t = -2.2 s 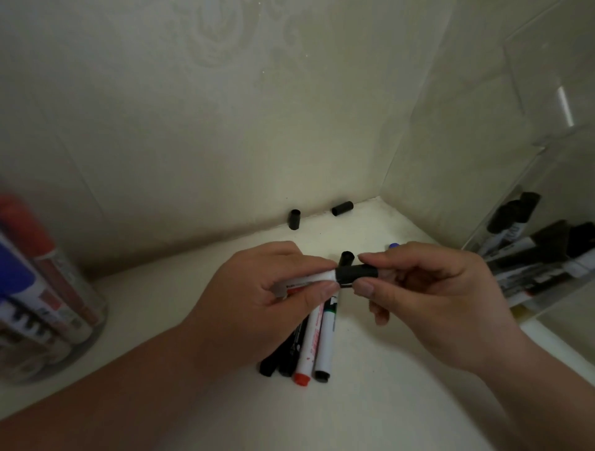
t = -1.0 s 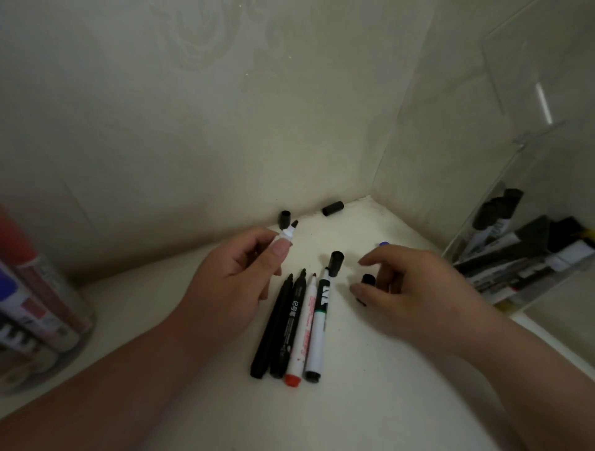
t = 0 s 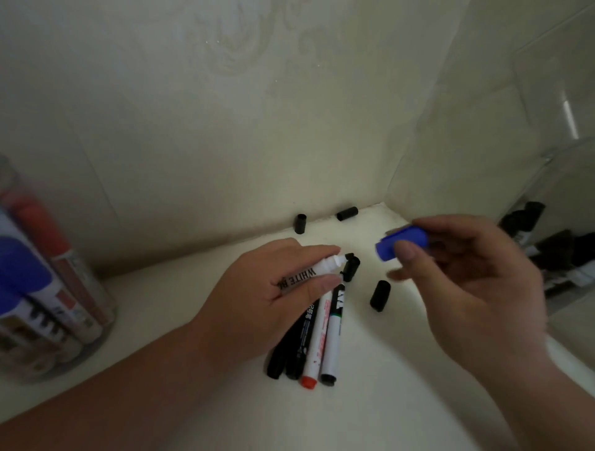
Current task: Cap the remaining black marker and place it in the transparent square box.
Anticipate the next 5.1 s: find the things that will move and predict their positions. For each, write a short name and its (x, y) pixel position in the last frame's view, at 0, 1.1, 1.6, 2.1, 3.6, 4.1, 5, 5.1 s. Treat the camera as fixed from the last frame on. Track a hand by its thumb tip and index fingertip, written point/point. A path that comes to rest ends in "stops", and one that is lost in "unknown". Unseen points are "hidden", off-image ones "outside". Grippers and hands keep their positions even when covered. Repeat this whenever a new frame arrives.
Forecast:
white whiteboard marker with black end: (305, 274) (303, 287) (298, 248) (268, 263) hidden hidden hidden hidden
blue marker cap: (401, 243) (355, 276) (326, 231) (273, 203) hidden hidden hidden hidden
black marker cap: (351, 269) (351, 269) (351, 269) (351, 269) (351, 269) (358, 243) (369, 236) (368, 234)
black-and-white marker: (334, 333) (334, 333) (334, 333) (334, 333) (289, 257) (287, 280) (304, 261) (302, 261)
left hand: (331, 270)/(339, 247) (334, 284)/(344, 246) (308, 248)/(318, 244) (278, 228)/(288, 229) (285, 220)/(300, 251) (299, 235)/(320, 226) (326, 254)/(335, 235) (324, 253)/(332, 234)
right hand: (401, 248)/(417, 225) (359, 285)/(365, 266) (353, 271)/(376, 221) (285, 296)/(324, 236) (357, 233)/(367, 241) (354, 243)/(349, 220) (378, 240)/(362, 230) (375, 243)/(361, 230)

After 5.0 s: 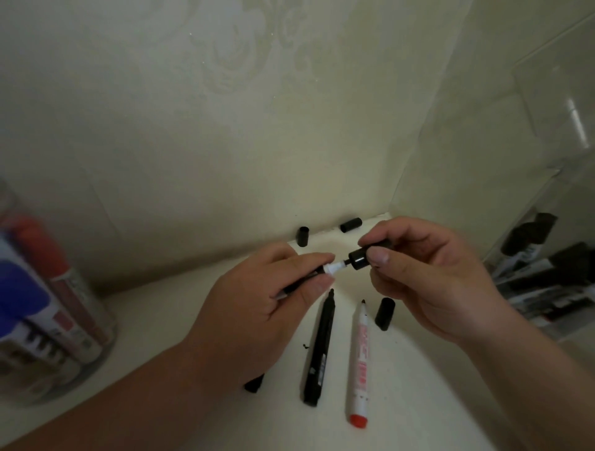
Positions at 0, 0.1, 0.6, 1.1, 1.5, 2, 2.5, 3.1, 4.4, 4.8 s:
black marker cap: (369, 255) (368, 253) (366, 256) (363, 263) (351, 270) (350, 274) (346, 266) (335, 267) (370, 246) (365, 269)
black-and-white marker: (303, 280) (301, 280) (298, 281) (292, 280) (301, 287) (299, 294) (302, 275) (294, 274) (292, 274) (292, 281)
black marker with white lettering: (321, 349) (321, 349) (321, 349) (321, 349) (321, 349) (321, 349) (321, 349) (321, 349) (300, 304) (300, 309)
left hand: (326, 272)/(336, 251) (324, 271)/(333, 249) (322, 274)/(327, 253) (318, 273)/(323, 250) (326, 280)/(327, 258) (328, 282)/(329, 259) (325, 279)/(340, 271) (327, 273)/(351, 273) (321, 297)/(335, 289) (319, 295)/(344, 282)
right hand: (379, 258)/(363, 246) (376, 261)/(362, 246) (359, 269)/(359, 250) (360, 269)/(341, 256) (347, 274)/(342, 262) (344, 280)/(339, 277) (341, 262)/(335, 269) (337, 253)/(347, 276) (372, 257)/(363, 249) (362, 290)/(351, 274)

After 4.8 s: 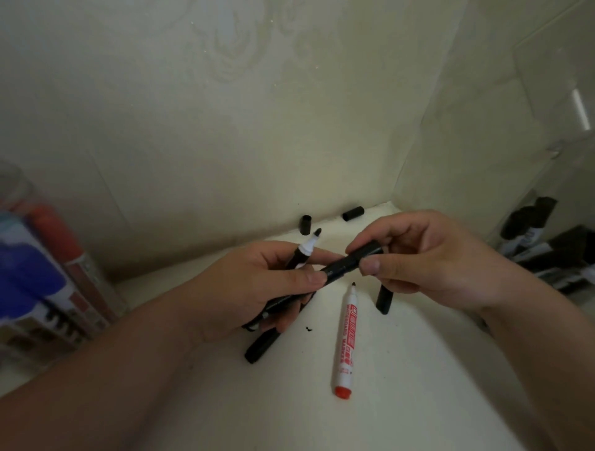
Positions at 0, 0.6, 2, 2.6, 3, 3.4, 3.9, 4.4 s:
black cap with clip: (384, 299) (384, 299) (346, 257) (338, 263) (343, 267) (354, 273) (340, 272) (343, 249)
black marker cap: (364, 253) (385, 218) hidden hidden hidden (359, 313) (362, 315) (384, 260)
black-and-white marker: (294, 263) (266, 258) (286, 268) (285, 271) (284, 267) (289, 271) (291, 273) (285, 256)
black marker with white lettering: (302, 290) (276, 264) (297, 301) (315, 278) (289, 301) (322, 279) (317, 271) (312, 264)
left hand: (320, 278)/(344, 265) (304, 237)/(316, 247) (323, 279)/(334, 281) (330, 282)/(342, 264) (335, 280)/(336, 289) (333, 291)/(316, 288) (337, 283)/(319, 283) (324, 259)/(307, 274)
right hand: (362, 273)/(351, 258) (390, 214)/(389, 213) (349, 265)/(328, 254) (342, 237)/(350, 275) (339, 234)/(353, 287) (334, 268)/(369, 305) (331, 264)/(361, 302) (366, 211)/(391, 245)

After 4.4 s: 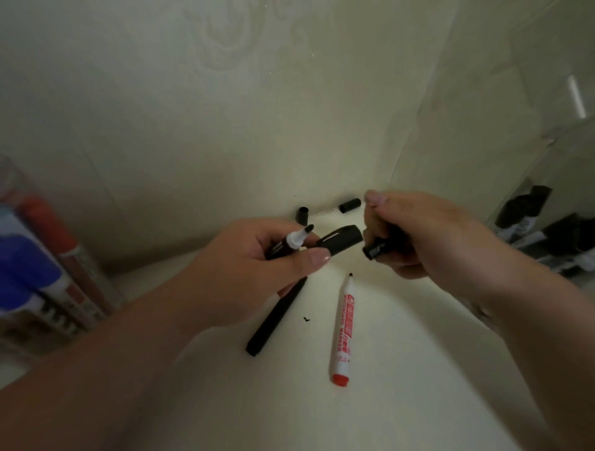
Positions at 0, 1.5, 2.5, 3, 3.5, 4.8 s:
black cap with clip: (340, 239) (321, 270) (352, 213) (347, 223) (343, 251) (335, 270)
black marker cap: (381, 246) (342, 267) (349, 265) stops
black-and-white marker: (283, 246) (278, 255) (262, 239) (270, 250) (290, 257) (283, 255)
black marker with white lettering: (310, 253) (280, 270) (254, 244) (255, 251) (274, 258) (265, 251)
plain black marker: (276, 316) (276, 316) (289, 266) (285, 277) (283, 302) (281, 295)
left hand: (321, 249)/(304, 265) (307, 300)/(260, 281) (305, 246)/(287, 263) (306, 269)/(311, 269) (322, 279)/(330, 274) (320, 281)/(316, 288)
right hand: (363, 200)/(388, 234) (334, 249)/(349, 246) (350, 203)/(355, 197) (366, 222)/(353, 214) (352, 255)/(340, 245) (325, 268)/(356, 265)

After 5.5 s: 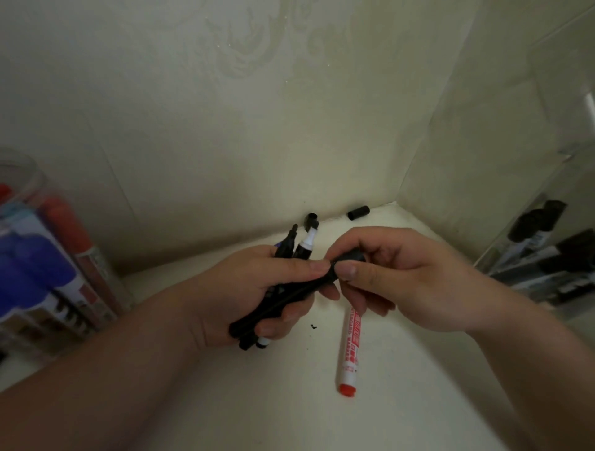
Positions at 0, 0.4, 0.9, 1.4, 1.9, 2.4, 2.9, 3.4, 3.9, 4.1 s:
black cap with clip: (348, 261) (346, 269) (359, 276) (417, 210) (347, 243) (363, 243) (368, 232) (377, 253) (372, 271) (372, 271)
black-and-white marker: (300, 255) (296, 256) (309, 262) (289, 250) (295, 251) (295, 256) (289, 254) (273, 243) stops
black marker with white lettering: (284, 249) (281, 251) (292, 259) (270, 251) (280, 245) (279, 253) (273, 254) (260, 248) stops
plain black marker: (284, 299) (278, 299) (290, 314) (278, 298) (289, 293) (291, 295) (285, 296) (286, 269) stops
left hand: (327, 269)/(330, 306) (330, 274)/(322, 310) (355, 277)/(308, 317) (325, 266)/(324, 299) (311, 264)/(334, 287) (326, 272)/(337, 281) (318, 268)/(323, 280) (297, 251)/(311, 242) (299, 248)/(311, 238) (298, 246)/(310, 235)
right hand: (336, 269)/(325, 273) (325, 271)/(342, 291) (325, 232)/(363, 289) (410, 169)/(423, 234) (349, 235)/(351, 242) (372, 243)/(358, 242) (358, 246)/(357, 240) (371, 257)/(367, 251) (383, 212)/(364, 206) (363, 214)/(348, 213)

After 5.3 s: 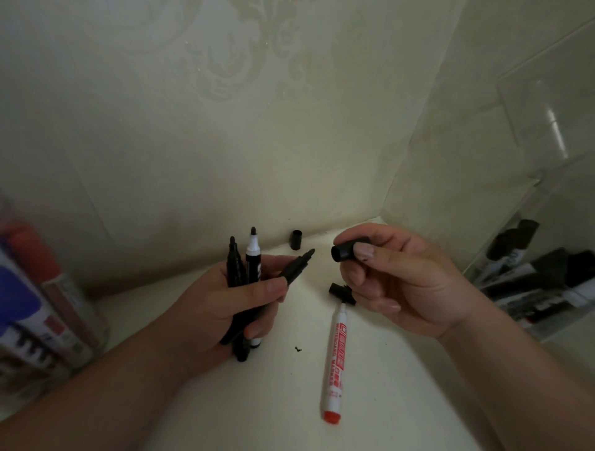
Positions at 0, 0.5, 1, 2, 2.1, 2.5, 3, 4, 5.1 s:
black marker cap: (350, 249) (324, 269) (321, 297) (327, 256) (336, 254) (321, 304) (319, 281) (307, 323) (361, 254)
black-and-white marker: (253, 271) (260, 277) (270, 286) (303, 292) (303, 293) (312, 303) (314, 305) (317, 319) (263, 279)
black marker with white lettering: (235, 275) (242, 279) (250, 287) (283, 291) (283, 291) (296, 302) (302, 305) (300, 318) (314, 280)
plain black marker: (265, 298) (272, 309) (273, 329) (283, 334) (283, 334) (323, 312) (327, 312) (332, 321) (285, 274)
left hand: (289, 295)/(302, 275) (295, 302)/(303, 298) (300, 314)/(309, 306) (319, 301)/(312, 332) (321, 303)/(313, 332) (325, 315)/(316, 333) (330, 316)/(328, 336) (333, 324)/(332, 342) (309, 295)/(311, 310)
right hand: (358, 255)/(337, 244) (330, 269)/(324, 263) (329, 296)/(318, 292) (345, 245)/(344, 233) (356, 242)/(353, 230) (347, 289)/(329, 279) (356, 260)/(354, 248) (314, 295)/(329, 304) (366, 263)/(353, 249)

